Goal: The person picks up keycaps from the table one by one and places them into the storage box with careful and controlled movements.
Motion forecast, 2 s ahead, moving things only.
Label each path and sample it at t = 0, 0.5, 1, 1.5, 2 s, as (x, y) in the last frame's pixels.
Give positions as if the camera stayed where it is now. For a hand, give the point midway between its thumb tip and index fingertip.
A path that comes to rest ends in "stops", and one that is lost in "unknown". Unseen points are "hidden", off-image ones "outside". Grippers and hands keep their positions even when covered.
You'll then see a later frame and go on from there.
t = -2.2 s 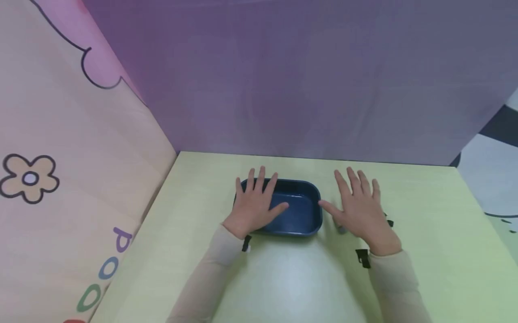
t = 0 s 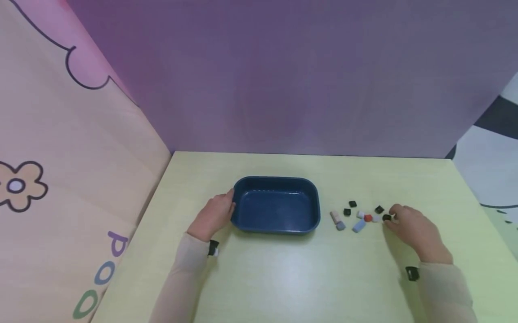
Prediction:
black keycap: (387, 217) (388, 217) (374, 207) (334, 192) (305, 196)
right hand: (389, 220) (390, 221) (373, 211) (337, 196) (305, 198)

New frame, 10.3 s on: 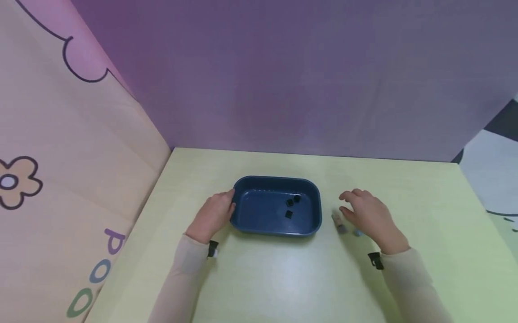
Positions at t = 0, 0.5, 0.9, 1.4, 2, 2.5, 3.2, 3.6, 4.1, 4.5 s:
black keycap: hidden (350, 215) (350, 213) (336, 202) (315, 200) (290, 221) stops
long pink keycap: (337, 219) (337, 219) (337, 219) (337, 219) (337, 219) (337, 219) (337, 219) (337, 218) (328, 204) (312, 202)
right hand: (343, 205) (352, 217) (352, 216) (340, 205) (317, 202) (337, 209) (341, 221) (341, 221) (333, 209) (319, 206)

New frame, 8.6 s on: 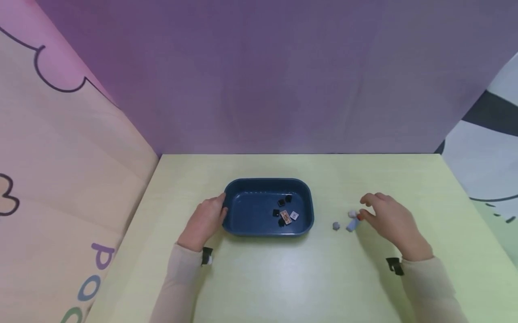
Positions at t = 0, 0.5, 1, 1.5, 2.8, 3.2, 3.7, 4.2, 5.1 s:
red keycap: (359, 216) (361, 215) (360, 216) (347, 204) (289, 208) stops
right hand: (361, 209) (361, 216) (362, 217) (350, 206) (345, 208) (359, 218) (357, 222) (356, 223) (351, 222)

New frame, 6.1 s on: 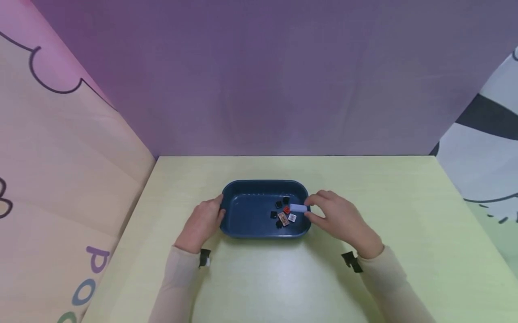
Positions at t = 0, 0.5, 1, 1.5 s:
long light blue keycap: (298, 208) (286, 231) stops
right hand: (307, 210) (329, 207) (349, 211) (346, 213)

